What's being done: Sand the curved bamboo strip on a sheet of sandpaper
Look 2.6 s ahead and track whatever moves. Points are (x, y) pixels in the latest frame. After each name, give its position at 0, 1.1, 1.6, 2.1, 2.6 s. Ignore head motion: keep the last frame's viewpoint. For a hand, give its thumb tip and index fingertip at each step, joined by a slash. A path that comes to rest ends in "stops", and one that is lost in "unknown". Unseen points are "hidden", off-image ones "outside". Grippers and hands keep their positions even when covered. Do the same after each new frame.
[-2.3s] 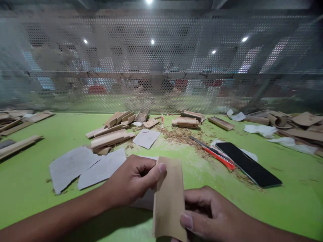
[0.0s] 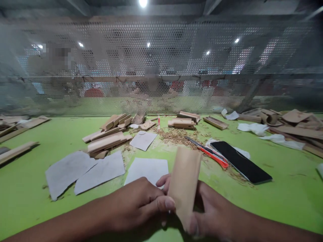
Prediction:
curved bamboo strip: (184, 185) (184, 161) (182, 157) (187, 154) (188, 153)
square white sandpaper sheet: (147, 177) (147, 177) (147, 177) (159, 172) (157, 158)
left hand: (179, 200)/(161, 230) (158, 192)/(158, 158) (156, 177)/(150, 155) (145, 159)/(143, 145) (152, 138)/(158, 141)
right hand: (182, 219)/(162, 187) (175, 176)/(183, 166) (175, 163)/(186, 161) (179, 160)/(188, 161) (181, 159)/(189, 160)

